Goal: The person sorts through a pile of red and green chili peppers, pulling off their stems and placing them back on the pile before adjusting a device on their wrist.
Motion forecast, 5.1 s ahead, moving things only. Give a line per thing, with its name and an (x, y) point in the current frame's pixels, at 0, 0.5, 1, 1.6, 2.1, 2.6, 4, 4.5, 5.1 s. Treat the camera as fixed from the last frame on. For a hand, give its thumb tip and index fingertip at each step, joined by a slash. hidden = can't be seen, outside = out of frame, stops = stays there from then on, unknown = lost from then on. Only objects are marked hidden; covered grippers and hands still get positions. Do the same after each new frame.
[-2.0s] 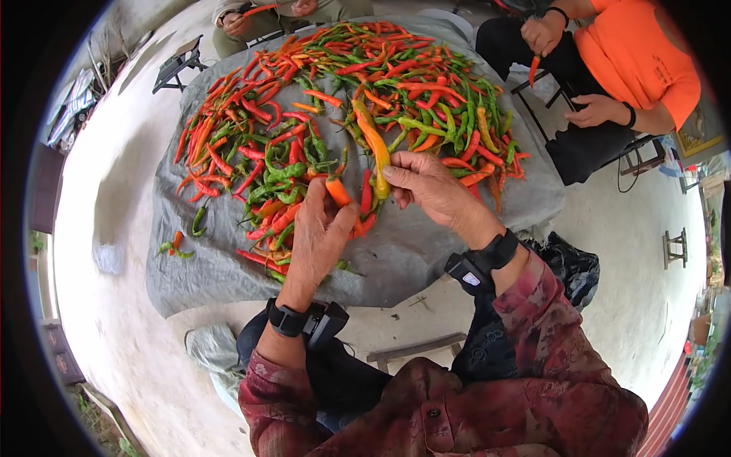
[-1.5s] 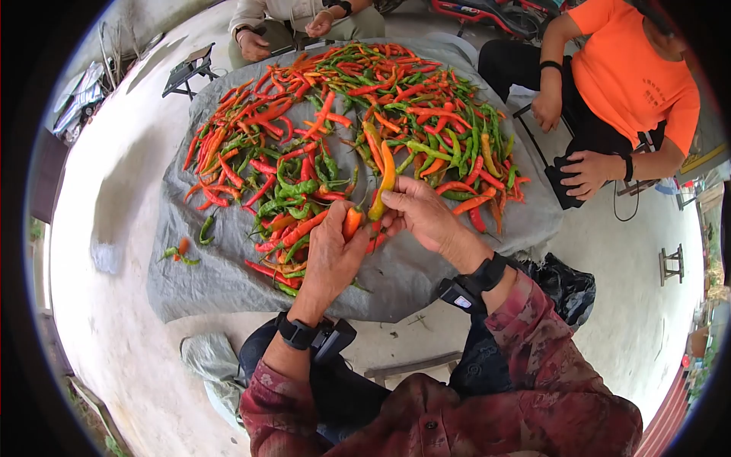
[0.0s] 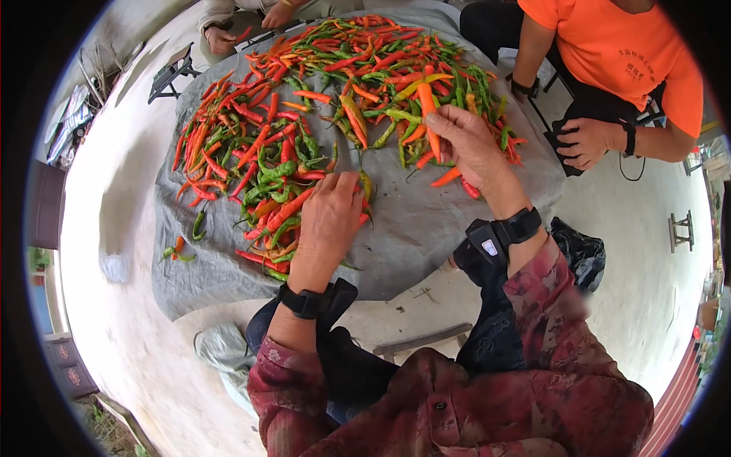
thick orange chili: (431, 117) (423, 94) stops
yellow-green chili: (365, 186) (364, 181) (363, 176) (381, 142) (411, 117) (411, 117) (411, 117) hidden hidden
bright red chili: (366, 194) (366, 194) (366, 194) (366, 194) (339, 190) (359, 168) (445, 94) stops
slender red-orange chili: (346, 227) (346, 227) (346, 227) (346, 227) (346, 227) (346, 227) (387, 160) (440, 127) (446, 128)
left hand: (359, 193)/(356, 181) (378, 175)/(380, 165) (344, 167)/(346, 157) (293, 168)/(296, 161) (345, 205)/(338, 182) (345, 198)/(331, 176) (364, 194)/(360, 183) (366, 130)/(343, 91) (365, 141)/(361, 130)
right hand: (423, 121)/(422, 131) (449, 112)/(431, 119) (370, 190)/(376, 182) (380, 164)/(381, 170) (378, 156)/(370, 169) (367, 147)/(363, 165) (380, 151)/(380, 162) (439, 109)/(424, 126) (446, 109)/(440, 130)

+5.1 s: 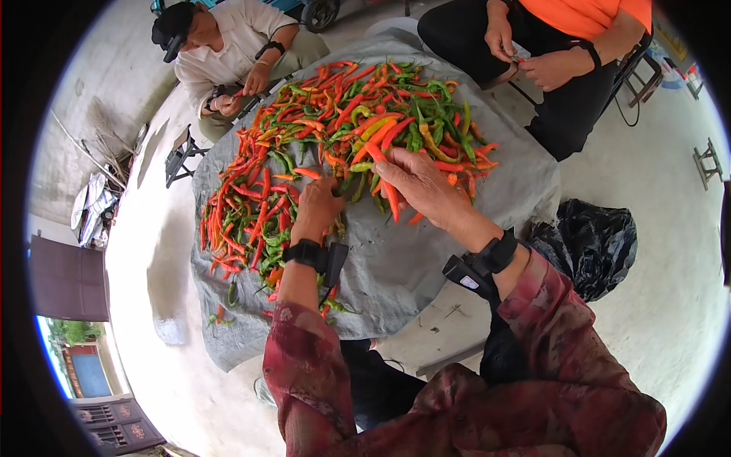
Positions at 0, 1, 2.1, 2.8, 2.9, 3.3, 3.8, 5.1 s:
slender red-orange chili: (386, 179) (363, 219) (361, 150) (361, 150) (361, 150) (361, 150) hidden hidden
mottled yellow-orange chili: hidden (307, 248) (339, 271) (331, 201) (316, 204) stops
smooth orange chili: (306, 174) (306, 174) (306, 174) (306, 174) (306, 174) (339, 197) (344, 190) (337, 202)
left hand: (342, 198)/(337, 189) (319, 252)/(317, 232) (302, 246)/(317, 246) (356, 268)/(354, 252) (359, 276)/(359, 262) (359, 285)/(359, 279) (342, 265)/(335, 258) (336, 258)/(344, 253)
right hand: (377, 164)/(384, 181) (347, 220)/(352, 225) (349, 265)/(368, 258) (360, 197)/(357, 193) (352, 206)/(349, 199) (351, 226)/(342, 209) (331, 228)/(327, 209) (347, 212)/(360, 210)

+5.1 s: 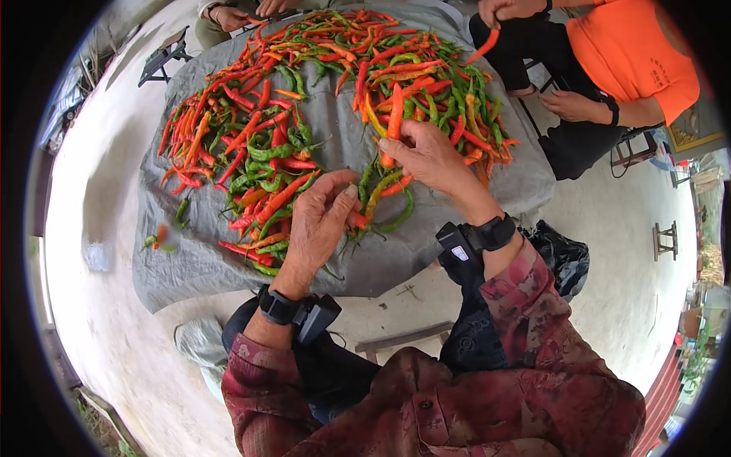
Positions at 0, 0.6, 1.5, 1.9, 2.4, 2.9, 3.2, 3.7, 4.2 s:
smooth orange chili: (393, 123) (384, 101) stops
wrinkled yellow chili: hidden (384, 156) (371, 125) (361, 162) (381, 160) (370, 179) (390, 94) hidden hidden
left hand: (354, 189)/(360, 188) (369, 215)/(368, 205) (371, 220)/(370, 211) (373, 196)/(366, 206) (362, 180)/(357, 179) (348, 174)/(352, 168) (326, 170)/(328, 159) (335, 184)/(335, 177) (345, 189)/(341, 178)
right hand: (382, 143)/(389, 148) (382, 169)/(384, 149) (379, 137)/(370, 132) (368, 177)/(364, 176) (385, 183)/(388, 184) (380, 206)/(383, 200) (416, 100)/(398, 100) (365, 158)/(366, 145) (357, 164)/(357, 158)

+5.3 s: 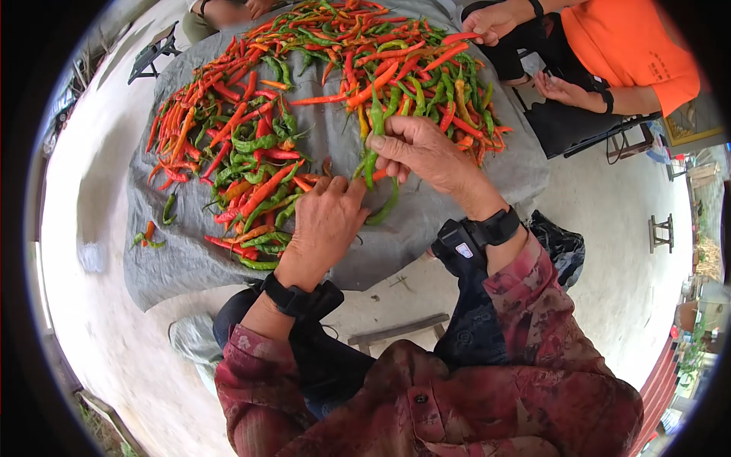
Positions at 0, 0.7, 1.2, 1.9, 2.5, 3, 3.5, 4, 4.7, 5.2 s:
slender green chili: (375, 137) (341, 163) (347, 153) hidden hidden hidden hidden hidden hidden hidden
thin yellow-green chili: hidden (327, 154) (330, 141) (344, 62) (344, 62) (344, 62) hidden hidden hidden hidden
wrinkled orange chili: hidden hidden (311, 178) (319, 176) (346, 130) (331, 112) (344, 101) hidden hidden hidden
tapered orange-red chili: (325, 207) (325, 207) (325, 207) (325, 207) (325, 207) (325, 207) (336, 184) (319, 153) (382, 109) (386, 91)
curved green chili: (387, 206) (387, 206) (387, 206) (387, 206) (387, 206) (387, 206) (387, 206) (387, 206) (387, 206) (369, 167)
left hand: (359, 206)/(360, 191) (325, 172)/(320, 148) (272, 158)/(283, 154) (272, 158)/(279, 153) (320, 171)/(314, 156) (335, 163)/(335, 176) (347, 207)/(334, 188) (321, 175)/(314, 171) (341, 192)/(338, 185) (355, 183)/(350, 186)
right hand: (368, 146)/(378, 163) (327, 179)/(338, 180) (344, 177)/(347, 172) (335, 185)/(337, 172) (379, 110)/(376, 103) (371, 117)/(361, 117) (351, 130)/(350, 129) (335, 141)/(338, 152) (368, 113)/(366, 124) (396, 99)/(386, 96)

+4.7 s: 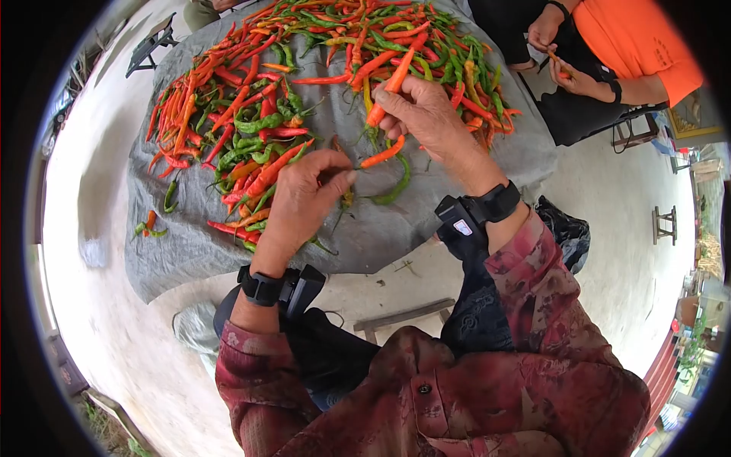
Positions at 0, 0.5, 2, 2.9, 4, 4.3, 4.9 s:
tapered orange-red chili: (392, 87) (395, 69) hidden hidden hidden hidden hidden
curved orange chili: (385, 154) (384, 151) (373, 162) (413, 82) hidden hidden hidden
curved green chili: (397, 185) (380, 145) hidden hidden hidden hidden hidden
brownish-yellow chili: (346, 192) (346, 192) (346, 192) (352, 154) (367, 95) hidden hidden
long red-orange chili: (274, 169) (274, 169) (274, 169) (274, 169) (252, 120) (295, 114) (347, 81)
left hand: (350, 172)/(346, 165) (364, 162)/(358, 166) (364, 177)/(360, 162) (337, 191)/(337, 174) (251, 142)/(244, 137) (304, 136)/(295, 134) (306, 109)/(321, 120)
right hand: (377, 91)/(375, 102) (406, 76)/(394, 75) (380, 168)/(377, 157) (376, 144)/(365, 124) (369, 104)/(386, 114) (410, 63)/(416, 54) (337, 134)/(342, 134)

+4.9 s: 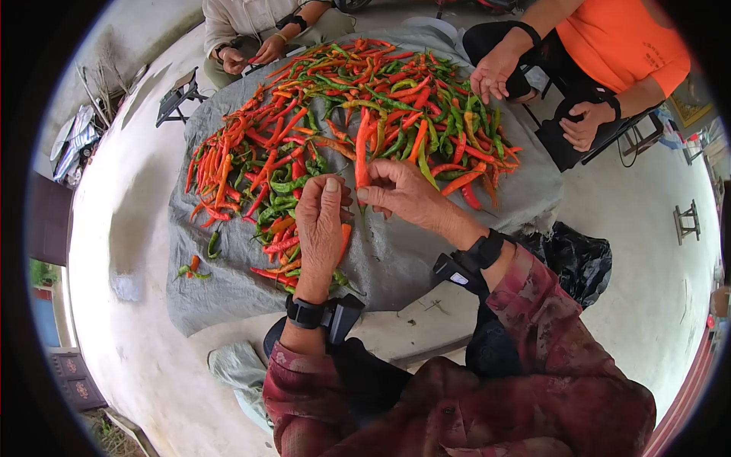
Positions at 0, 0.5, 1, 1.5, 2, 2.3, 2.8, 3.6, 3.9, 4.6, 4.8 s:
long red-orange chili: (362, 149) (364, 152) (390, 135) (386, 139) (377, 150) (389, 143) (407, 120) hidden hidden hidden hidden
long green chili: hidden hidden hidden hidden (294, 201) (295, 186) (282, 202) (341, 209) (338, 198) (367, 190) (378, 244)
left hand: (331, 178)/(344, 184) (351, 209)/(360, 220) (267, 223)/(268, 224) (319, 269)/(322, 248) (295, 212)/(282, 198) (297, 197)/(285, 178) (284, 214)/(272, 204) (342, 217)/(341, 210) (351, 228)/(347, 218) (335, 222)/(329, 209) (353, 214)/(347, 207)
right hand: (358, 196)/(363, 194) (355, 188)/(353, 186) (371, 158)/(373, 166) (372, 172)/(376, 177) (368, 186)/(376, 192) (375, 179)/(377, 183) (389, 146)/(390, 151) (341, 206)/(339, 208) (342, 198)/(335, 191) (376, 160)/(378, 167) (356, 218)/(363, 209)

